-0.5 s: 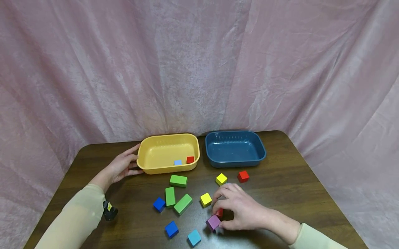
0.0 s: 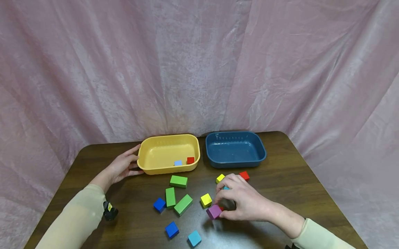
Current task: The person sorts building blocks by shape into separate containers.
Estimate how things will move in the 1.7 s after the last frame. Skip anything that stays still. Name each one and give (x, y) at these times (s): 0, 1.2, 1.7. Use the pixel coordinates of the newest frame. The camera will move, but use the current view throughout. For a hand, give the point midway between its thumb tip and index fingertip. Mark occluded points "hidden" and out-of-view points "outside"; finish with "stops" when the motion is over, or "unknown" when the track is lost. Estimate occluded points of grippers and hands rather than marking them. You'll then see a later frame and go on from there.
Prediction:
purple cube block: (214, 212) (211, 183) hidden
right hand: (216, 209) (213, 183) unknown

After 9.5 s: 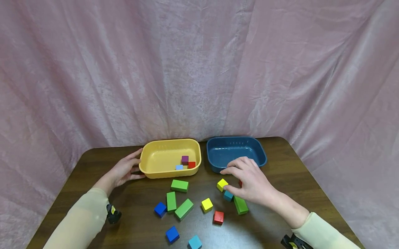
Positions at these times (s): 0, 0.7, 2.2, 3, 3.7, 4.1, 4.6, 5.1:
right hand: (221, 181) (225, 192) (223, 211) (221, 216) (220, 217) (220, 217) (220, 217) (220, 213)

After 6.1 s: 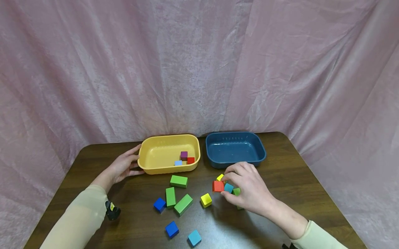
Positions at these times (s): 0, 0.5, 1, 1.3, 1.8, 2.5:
red cube block: (218, 186) (216, 180) (215, 174) (213, 170) (206, 162) (195, 153)
right hand: (220, 187) (219, 180) (218, 175) (216, 171) (209, 163) (198, 155)

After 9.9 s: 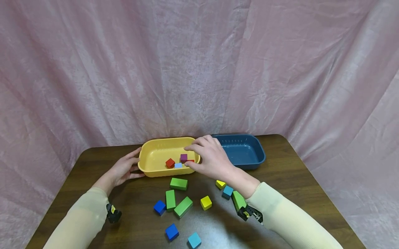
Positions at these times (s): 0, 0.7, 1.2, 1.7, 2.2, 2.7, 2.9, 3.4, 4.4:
right hand: (184, 157) (191, 161) (197, 164) (202, 166) (205, 170) (208, 173) (209, 174) (211, 177) (209, 189)

